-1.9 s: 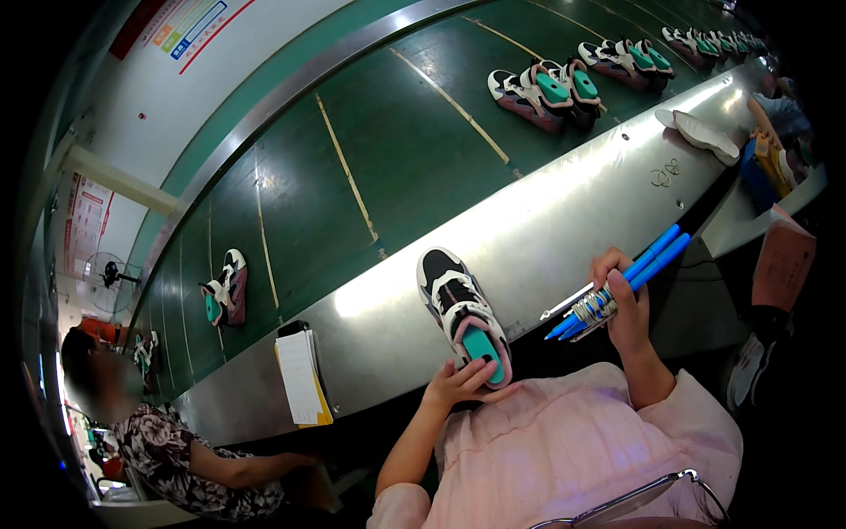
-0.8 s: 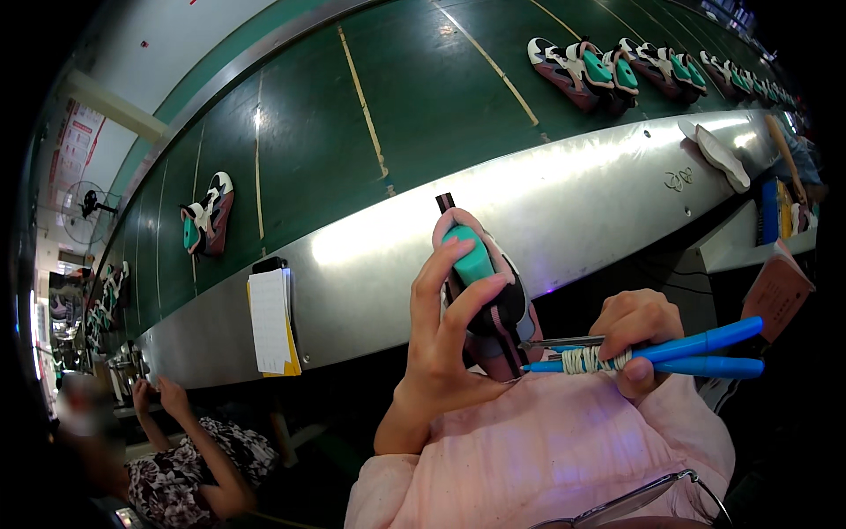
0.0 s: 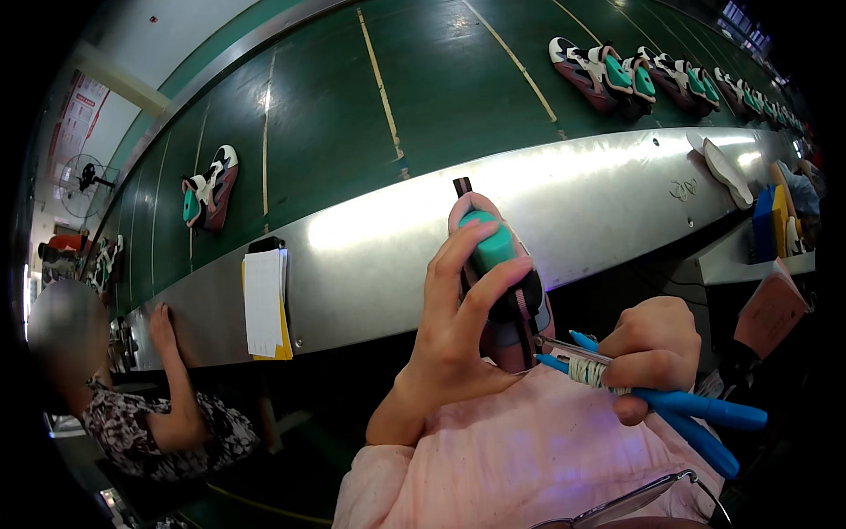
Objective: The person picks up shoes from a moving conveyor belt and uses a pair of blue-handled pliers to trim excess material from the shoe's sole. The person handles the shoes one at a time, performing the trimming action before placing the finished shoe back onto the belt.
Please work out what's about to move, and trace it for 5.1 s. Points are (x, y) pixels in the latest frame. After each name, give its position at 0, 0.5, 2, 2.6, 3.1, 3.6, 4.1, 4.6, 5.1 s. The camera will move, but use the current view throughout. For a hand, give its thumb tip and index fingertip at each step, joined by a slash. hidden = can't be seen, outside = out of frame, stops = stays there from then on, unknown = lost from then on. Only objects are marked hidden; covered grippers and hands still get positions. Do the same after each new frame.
blue pen-like tool bundle bound with rubber bands: (640, 390) (672, 308) (601, 227) (590, 226) (578, 226) (581, 229) (579, 228) (601, 236) (549, 315)
black, white and mauve sneaker with green last: (502, 280) (494, 304) (481, 91) stops
black, white and mauve sneaker with teal last: (211, 189) (211, 189) (211, 189) (223, 181) (378, 217) (430, 240) (426, 249) (450, 280) (450, 281)
left hand: (539, 334)/(526, 264) (518, 360)/(527, 349) (299, 212)/(262, 181) (226, 192)/(208, 190) (370, 261)/(339, 219) (400, 259)/(388, 240) (434, 186)/(409, 166) (481, 257)/(466, 209) (478, 254)/(464, 208)
right hand: (599, 410)/(602, 374) (689, 314)/(669, 296) (609, 209)/(597, 214) (600, 206)/(587, 213) (592, 206)/(579, 216) (595, 208)/(580, 217) (592, 206)/(578, 213) (603, 222)/(606, 218) (497, 324)/(571, 310)

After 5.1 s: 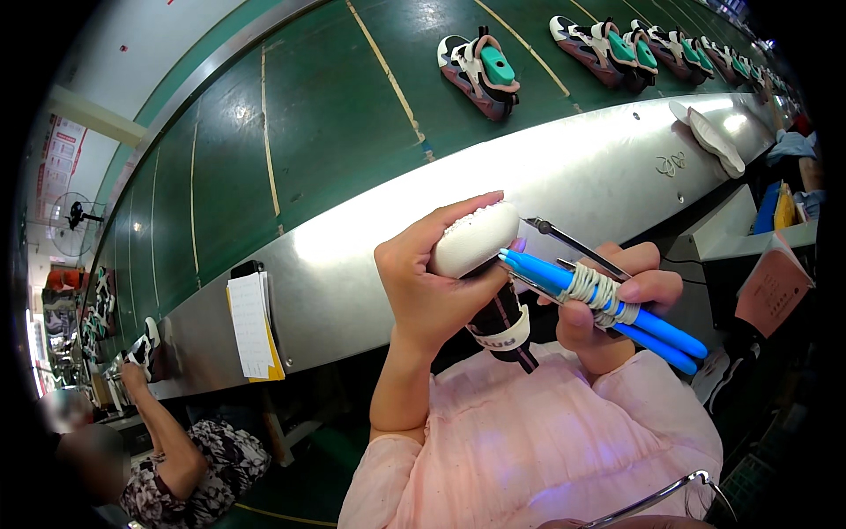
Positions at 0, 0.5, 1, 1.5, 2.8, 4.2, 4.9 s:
blue pen-like tool bundle bound with rubber bands: (603, 299) (605, 297) (642, 291) (597, 275) (620, 298) (560, 400) (531, 415)
black, white and mauve sneaker with teal last: (484, 275) (486, 278) (491, 279) (426, 243) (435, 312) (410, 309) (398, 315)
left hand: (514, 243)/(496, 196) (515, 249)/(498, 199) (514, 249)/(488, 202) (394, 185)/(365, 198) (464, 369)/(429, 306) (453, 374)/(410, 311) (439, 374)/(389, 315)
right hand: (549, 315)/(626, 291) (543, 306)/(626, 276) (578, 296)/(654, 256) (581, 261)/(587, 259) (607, 292)/(604, 279) (521, 439)/(526, 386) (494, 437)/(501, 398)

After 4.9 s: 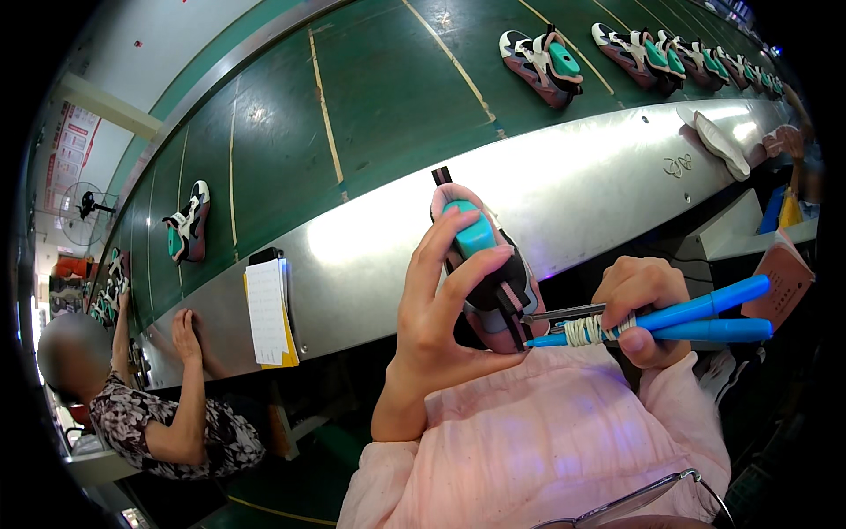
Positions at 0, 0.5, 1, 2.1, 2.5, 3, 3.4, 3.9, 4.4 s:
blue pen-like tool bundle bound with rubber bands: (642, 325) (635, 334) (625, 343) (597, 391) (584, 386) (563, 381) (561, 384) (544, 422) (545, 437)
black, white and mauve sneaker with teal last: (486, 268) (477, 276) (464, 285) (436, 296) (416, 297) (400, 301) (393, 304) (384, 309) (379, 319)
left hand: (522, 329)/(501, 252) (520, 335)/(496, 259) (512, 338)/(490, 267) (487, 341)/(468, 274) (476, 343)/(456, 276) (465, 345)/(436, 280) unknown
right hand: (618, 348)/(610, 320) (613, 358)/(605, 326) (605, 370)/(598, 333) (542, 408)/(548, 373) (532, 408)/(540, 368) (527, 407)/(532, 366) (521, 412)/(528, 373) (496, 431)/(501, 396) (517, 465)/(526, 419)

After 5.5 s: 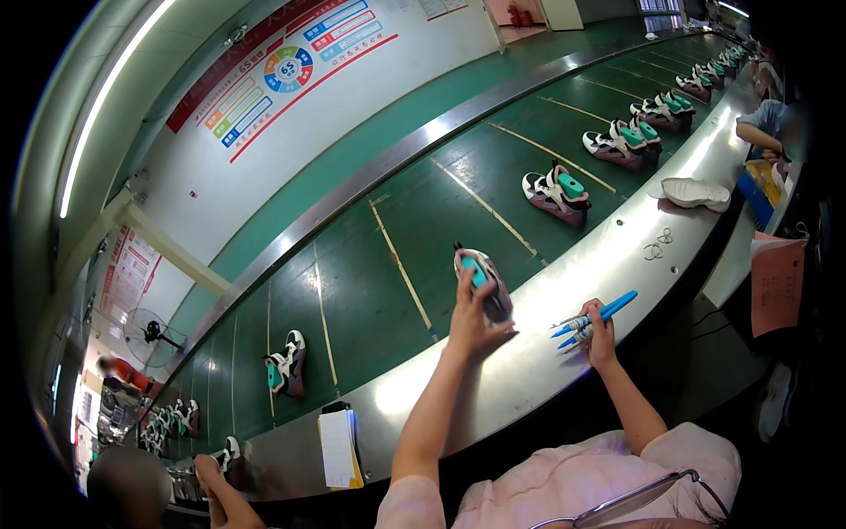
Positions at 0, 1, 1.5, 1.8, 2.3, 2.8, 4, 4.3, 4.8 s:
blue pen-like tool bundle bound with rubber bands: (592, 320) (586, 323) (585, 324) (585, 320) (579, 335) (589, 316) (564, 334) (563, 342) (561, 353)
black, white and mauve sneaker with teal last: (484, 284) (479, 255) stops
left hand: (514, 326)/(494, 285) (526, 498)/(527, 518) (438, 520)/(419, 516) outside outside (230, 510)/(224, 512) (217, 446)/(214, 450) (216, 460)/(214, 465) (210, 477)/(209, 482)
right hand: (593, 304)/(587, 316) (585, 304)/(582, 315) (583, 305)/(580, 315) (582, 303)/(579, 310) (576, 320)/(571, 325) (590, 305)/(581, 304) (566, 315)/(562, 328) (565, 326)/(560, 336) (561, 339)/(556, 350)

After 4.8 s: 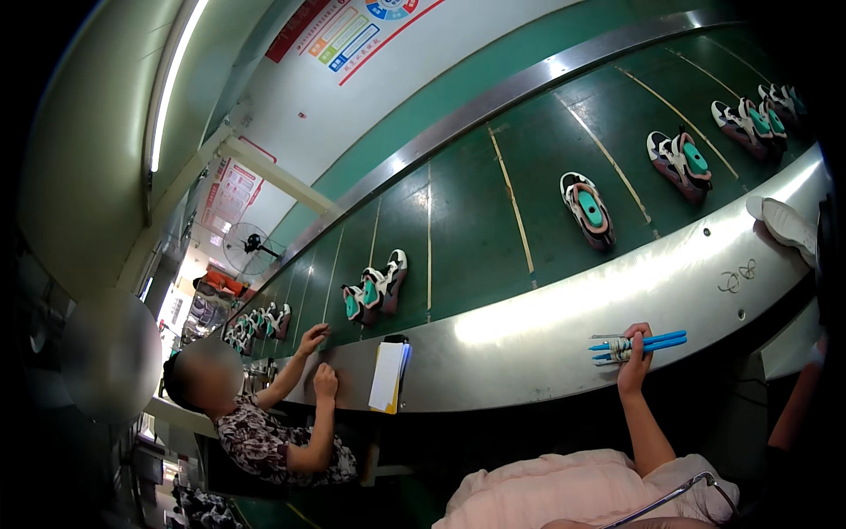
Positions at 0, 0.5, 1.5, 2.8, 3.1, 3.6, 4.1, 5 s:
blue pen-like tool bundle bound with rubber bands: (633, 346) (643, 338) (638, 338) (620, 342) (627, 343) (609, 344) (607, 349) (593, 354)
black, white and mauve sneaker with teal last: (385, 283) (385, 283) (385, 283) (385, 283) (385, 283) (395, 286) (451, 354) (428, 378)
left hand: (288, 379)/(286, 383) (282, 358)/(281, 361) (293, 357)/(293, 359) (460, 503)/(456, 508) (397, 338)/(385, 320) (400, 292)/(383, 282) (462, 384)/(427, 361) (451, 364)/(428, 345)
right hand: (638, 332)/(630, 340) (652, 321)/(644, 330) (649, 322)/(640, 327) (629, 325)/(621, 329) (636, 326)/(626, 332) (616, 328)/(609, 336) (615, 331)/(607, 337) (600, 340)/(595, 341)

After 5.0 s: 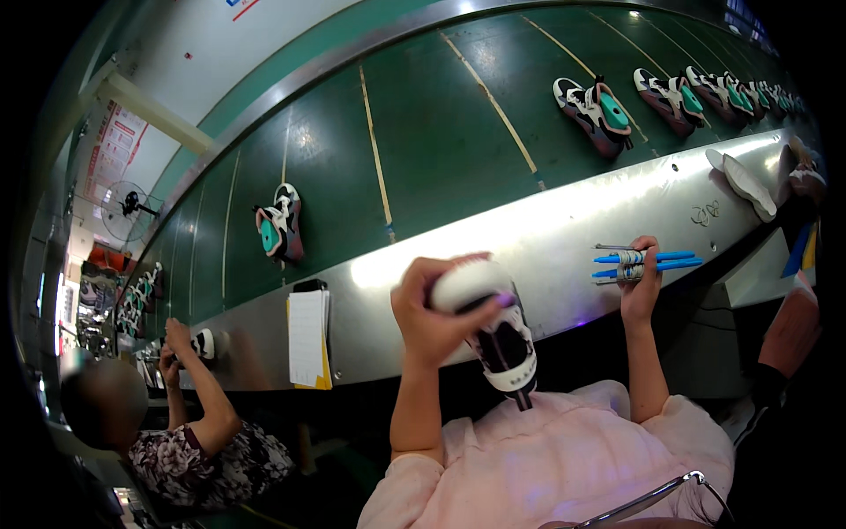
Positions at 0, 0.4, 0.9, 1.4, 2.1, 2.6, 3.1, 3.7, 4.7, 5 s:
blue pen-like tool bundle bound with rubber bands: (641, 264) (610, 351) (581, 368) (575, 378) (574, 379) (618, 345) (581, 330) (579, 348) (495, 450) (487, 453)
black, white and mauve sneaker with teal last: (486, 324) (495, 336) (488, 341) (483, 347) (490, 354) (444, 320) (452, 328) (448, 336) (427, 366) (423, 368)
left hand: (503, 295)/(460, 270) (528, 316)/(504, 280) (520, 326)/(496, 288) (517, 336)/(491, 297) (513, 344)/(491, 312) (465, 276)/(428, 256) (421, 270)/(383, 247) (469, 387)/(467, 391) (453, 410)/(389, 363) (445, 412)/(389, 369)
right hand: (650, 247)/(639, 250) (572, 366)/(627, 343) (542, 383)/(593, 363) (538, 390)/(590, 372) (526, 381)/(587, 360) (606, 345)/(625, 320) (591, 303)/(575, 319) (582, 329)/(567, 341) (474, 459)/(478, 433) (468, 467)/(472, 436)

